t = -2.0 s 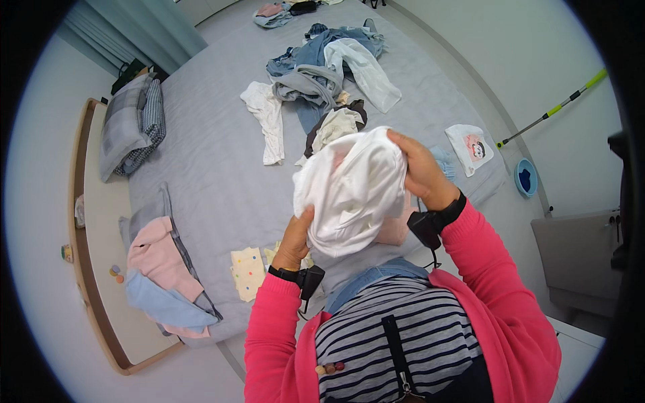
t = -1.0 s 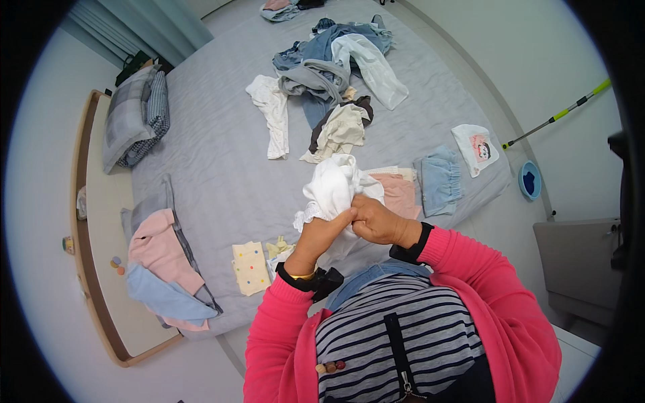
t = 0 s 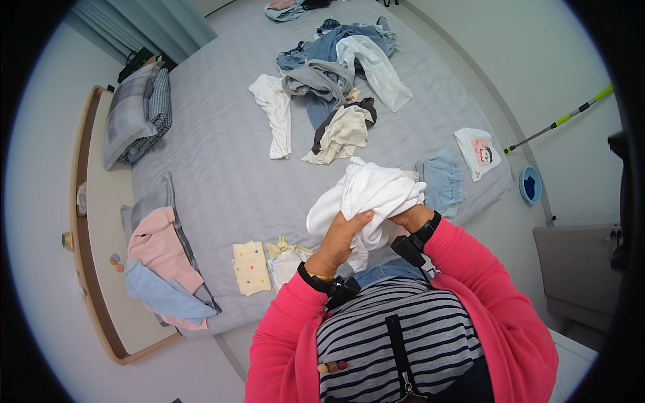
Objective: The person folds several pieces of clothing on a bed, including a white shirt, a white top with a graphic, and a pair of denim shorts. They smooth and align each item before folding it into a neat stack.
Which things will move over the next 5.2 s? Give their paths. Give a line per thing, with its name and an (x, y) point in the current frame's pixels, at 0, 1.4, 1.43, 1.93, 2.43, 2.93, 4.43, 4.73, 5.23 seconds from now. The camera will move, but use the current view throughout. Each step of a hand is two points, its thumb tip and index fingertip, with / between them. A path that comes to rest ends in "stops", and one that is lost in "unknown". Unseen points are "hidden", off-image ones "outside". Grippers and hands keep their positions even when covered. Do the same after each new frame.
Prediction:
white long-sleeved top with pink cartoon print: (371, 196) (390, 198) (390, 200) (382, 210) (328, 198) (356, 186) (287, 229) (355, 176) (371, 211)
left hand: (371, 217)/(370, 192) (391, 224)/(390, 206) (391, 226)/(392, 210) (385, 227)/(387, 208) (286, 191)/(300, 184) (273, 212)/(271, 208) (128, 291)/(129, 273) (256, 225)/(252, 218) (382, 241)/(384, 220)
right hand: (383, 174)/(364, 169) (376, 200)/(368, 180) (377, 200)/(368, 181) (368, 222)/(360, 206) (410, 166)/(402, 167) (443, 137)/(435, 128) (343, 159)/(337, 164) (350, 150)/(337, 167) (385, 190)/(363, 189)

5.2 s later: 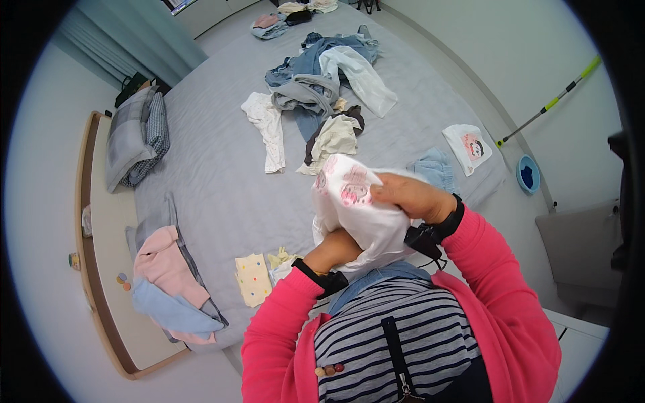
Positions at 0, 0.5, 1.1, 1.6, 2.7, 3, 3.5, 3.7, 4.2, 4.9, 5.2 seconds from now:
white long-sleeved top with pink cartoon print: (358, 212) (351, 216) (362, 210) (331, 215) (356, 187) (359, 171) (376, 174) (372, 176) (384, 172) stops
left hand: (374, 241)/(375, 221) (347, 214)/(349, 194) (336, 263)/(340, 251) (324, 246)/(320, 198) (334, 231)/(330, 225) (312, 193)/(317, 195) (342, 206)/(329, 199) (352, 215)/(338, 207) (352, 201)/(348, 197) (371, 197)/(369, 191) (330, 197)/(331, 194)
right hand: (363, 188)/(344, 190) (360, 205)/(340, 195) (376, 158)/(371, 148) (356, 187)/(353, 182) (378, 136)/(356, 137) (402, 113)/(376, 111) (404, 122)/(379, 118) (405, 123)/(381, 119) (425, 124)/(400, 118) (423, 137)/(398, 133) (441, 125)/(422, 120)

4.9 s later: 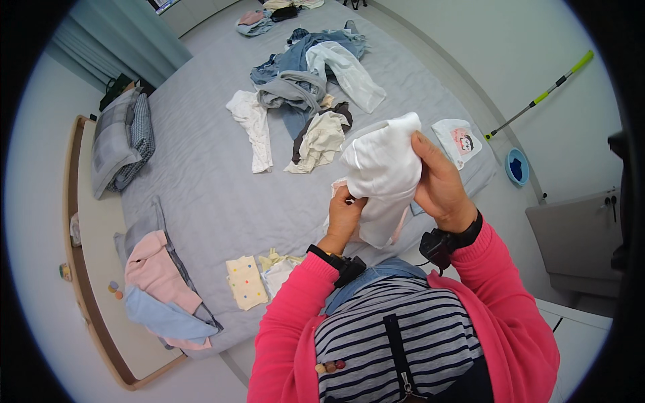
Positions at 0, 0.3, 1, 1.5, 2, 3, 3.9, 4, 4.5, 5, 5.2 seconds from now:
white long-sleeved top with pink cartoon print: (383, 173) (378, 173) (387, 173) (342, 204) (332, 211) (330, 190) (356, 205) (362, 206) (357, 216) (359, 221) (360, 222)
left hand: (363, 195)/(361, 189) (321, 197)/(322, 194) (347, 201)/(338, 194) (299, 207)/(287, 205) (326, 201)/(332, 197) (235, 206)/(235, 203) (269, 182)/(270, 180) (276, 164)/(276, 161) (313, 245)/(311, 244) (288, 247)/(290, 256) (285, 244)/(295, 251)
right hand: (419, 134)/(393, 130) (436, 122)/(416, 117) (427, 131)/(408, 125) (402, 148)/(398, 150) (348, 199)/(337, 191) (392, 130)/(389, 126) (425, 135)/(425, 134) (409, 125)/(406, 120) (419, 219)/(423, 225) (443, 217)/(442, 228) (442, 221)/(438, 228)

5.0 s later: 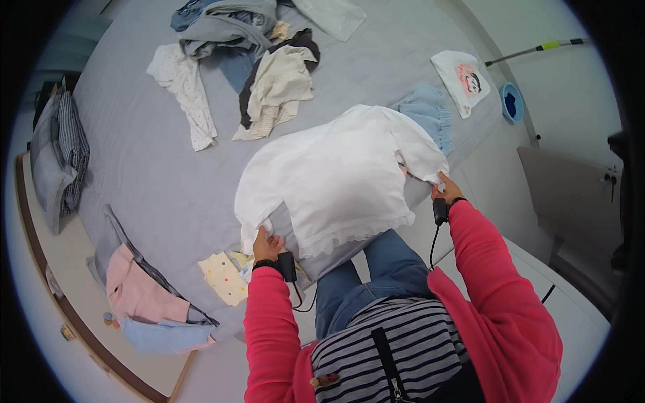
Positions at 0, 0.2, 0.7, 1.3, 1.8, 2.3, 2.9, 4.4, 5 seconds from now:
white long-sleeved top with pink cartoon print: (341, 179) (341, 179) (339, 179) (326, 179) (345, 179) (341, 185) (342, 181) (349, 213) (351, 216)
left hand: (260, 226)/(266, 232) (257, 221)/(270, 225) (253, 224)/(262, 222) (272, 192)/(265, 191) (295, 156)/(281, 144) (289, 154)/(278, 159) (280, 165)/(277, 159) (315, 252)/(321, 248) (322, 239)/(321, 232)
right hand: (443, 171)/(440, 181) (441, 175)/(435, 182) (446, 132)/(452, 126) (345, 176)/(341, 152) (380, 126)/(379, 115) (348, 119)/(365, 123) (361, 129)/(359, 116) (393, 233)/(385, 232) (388, 226)/(384, 223)

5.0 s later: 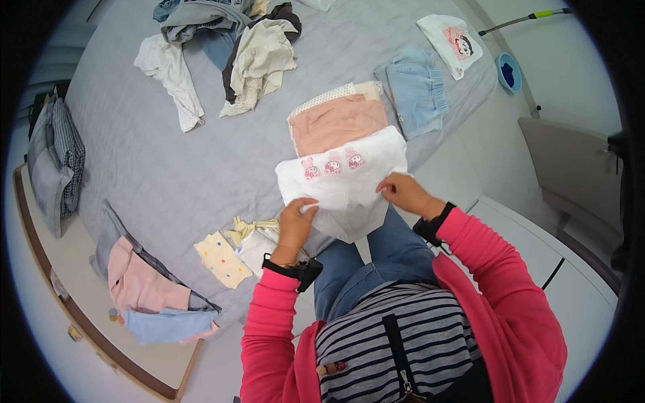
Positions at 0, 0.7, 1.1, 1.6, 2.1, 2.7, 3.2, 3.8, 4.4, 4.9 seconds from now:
white long-sleeved top with pink cartoon print: (345, 183) (337, 174) (337, 175) (342, 177) (335, 178) (350, 185) (344, 189) (346, 196) (375, 93) outside
left hand: (314, 209)/(314, 201) (281, 192)/(283, 177) (299, 219)/(304, 207) (346, 200)/(346, 183) (371, 196)/(373, 169) (326, 189)/(312, 169) (285, 189)/(282, 187) (299, 217)/(294, 203) (327, 76)/(317, 56) outside
right hand: (384, 191)/(380, 189) (386, 160)/(380, 156) (396, 185)/(391, 182) (395, 175)/(398, 172) (386, 181)/(389, 175) (388, 174)/(401, 153) (388, 167)/(392, 160) (392, 194)/(390, 187) (441, 103)/(432, 96) (446, 11)/(440, 15)

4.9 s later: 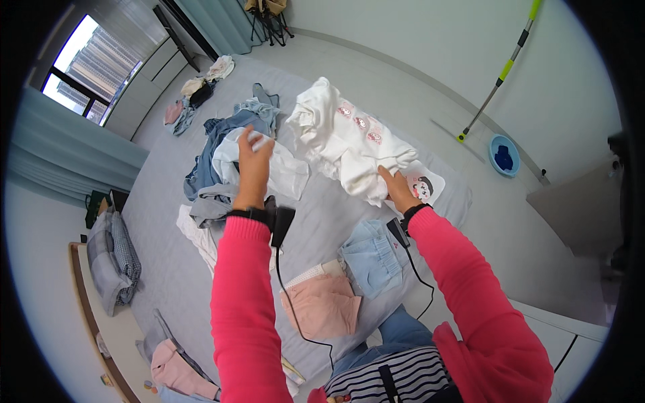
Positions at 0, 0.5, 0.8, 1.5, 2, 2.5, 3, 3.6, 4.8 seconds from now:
gray sweatpants: (212, 205) (212, 205) (212, 205) (212, 205) (212, 205) (212, 205) (219, 203) (219, 220) (235, 321)
pale blue-white trousers: (280, 166) (280, 166) (280, 166) (280, 166) (280, 166) (280, 166) (280, 166) (280, 166) (279, 239)
blue denim garment: (220, 139) (220, 139) (220, 139) (220, 139) (220, 139) (220, 139) (220, 139) (220, 139) (251, 218)
cream ruffled garment: (260, 244) (260, 244) (260, 244) (260, 244) (260, 244) (260, 244) (274, 244) (286, 251) (311, 272)
dark brown garment: (269, 207) (269, 207) (269, 207) (269, 207) (269, 207) (269, 207) (258, 231) (261, 246) (290, 270)
left hand: (271, 143)/(253, 131) (307, 304)/(306, 299) (322, 309)/(323, 306) (267, 316)/(268, 311) (253, 296)/(253, 290) (249, 291)/(247, 288) (267, 255)/(262, 266) (271, 256)/(267, 266) (273, 249)/(256, 253)
right hand: (382, 178)/(385, 176) (378, 224)/(377, 226) (339, 245)/(338, 243) (277, 249)/(277, 240) (262, 258)/(260, 255) (270, 242)/(273, 230) (240, 202)/(250, 185) (225, 219)/(227, 208) (260, 156)/(264, 141)

